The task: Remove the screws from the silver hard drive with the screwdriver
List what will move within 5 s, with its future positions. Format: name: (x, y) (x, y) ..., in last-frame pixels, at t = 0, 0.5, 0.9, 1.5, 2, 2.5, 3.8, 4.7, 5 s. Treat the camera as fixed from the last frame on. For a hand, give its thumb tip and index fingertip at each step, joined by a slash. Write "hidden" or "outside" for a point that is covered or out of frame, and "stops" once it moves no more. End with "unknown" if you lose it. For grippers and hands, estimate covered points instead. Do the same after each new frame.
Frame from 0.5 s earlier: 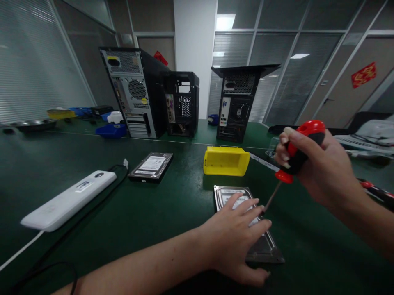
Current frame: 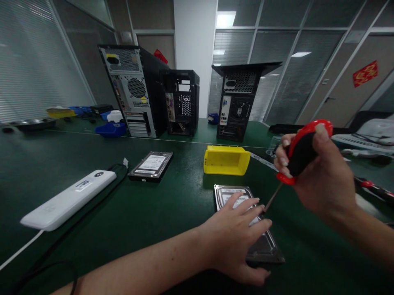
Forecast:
red and black screwdriver: (295, 166) (290, 164) (289, 166) (291, 165) (287, 169) (291, 168) (293, 167) (288, 162) (279, 146)
left hand: (273, 282)/(273, 223) (273, 281)/(273, 222) (274, 283)/(273, 222) (273, 282)/(273, 222) (274, 284)/(275, 220) (274, 287)/(274, 219) (266, 279)/(271, 219) (274, 286)/(277, 223) (282, 285)/(284, 222)
right hand: (316, 126)/(291, 139) (320, 126)/(284, 133) (321, 128)/(280, 140) (327, 128)/(278, 136) (319, 130)/(277, 134) (285, 140)/(291, 139) (298, 131)/(302, 127) (302, 124)/(282, 121) (283, 109)/(280, 112)

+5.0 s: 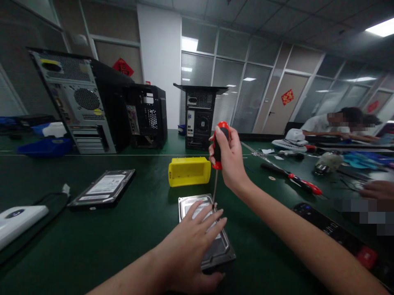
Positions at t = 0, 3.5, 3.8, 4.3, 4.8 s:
red and black screwdriver: (219, 158) hidden (229, 173) stops

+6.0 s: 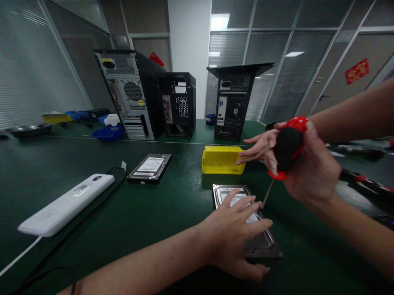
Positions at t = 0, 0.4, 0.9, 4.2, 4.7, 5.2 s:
right hand: (308, 124)/(279, 127) (299, 129)/(276, 130) (297, 129)/(279, 130) (303, 124)/(288, 130) (312, 120)/(289, 127) (312, 121)/(289, 124)

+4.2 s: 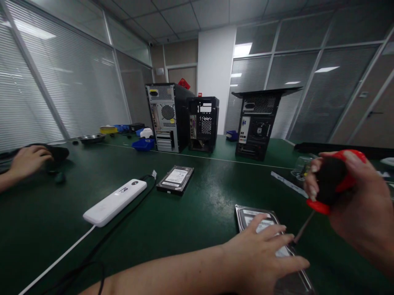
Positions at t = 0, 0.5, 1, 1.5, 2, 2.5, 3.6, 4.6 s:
left hand: outside/(310, 263) outside/(310, 264) outside/(312, 263) outside/(311, 262) outside/(313, 262) outside/(314, 262) outside/(315, 261) outside/(316, 255)
right hand: (340, 155)/(323, 158) (351, 153)/(324, 156) (351, 153)/(324, 153) (317, 161)/(336, 156) (324, 160)/(333, 161) (329, 160)/(325, 161) unknown

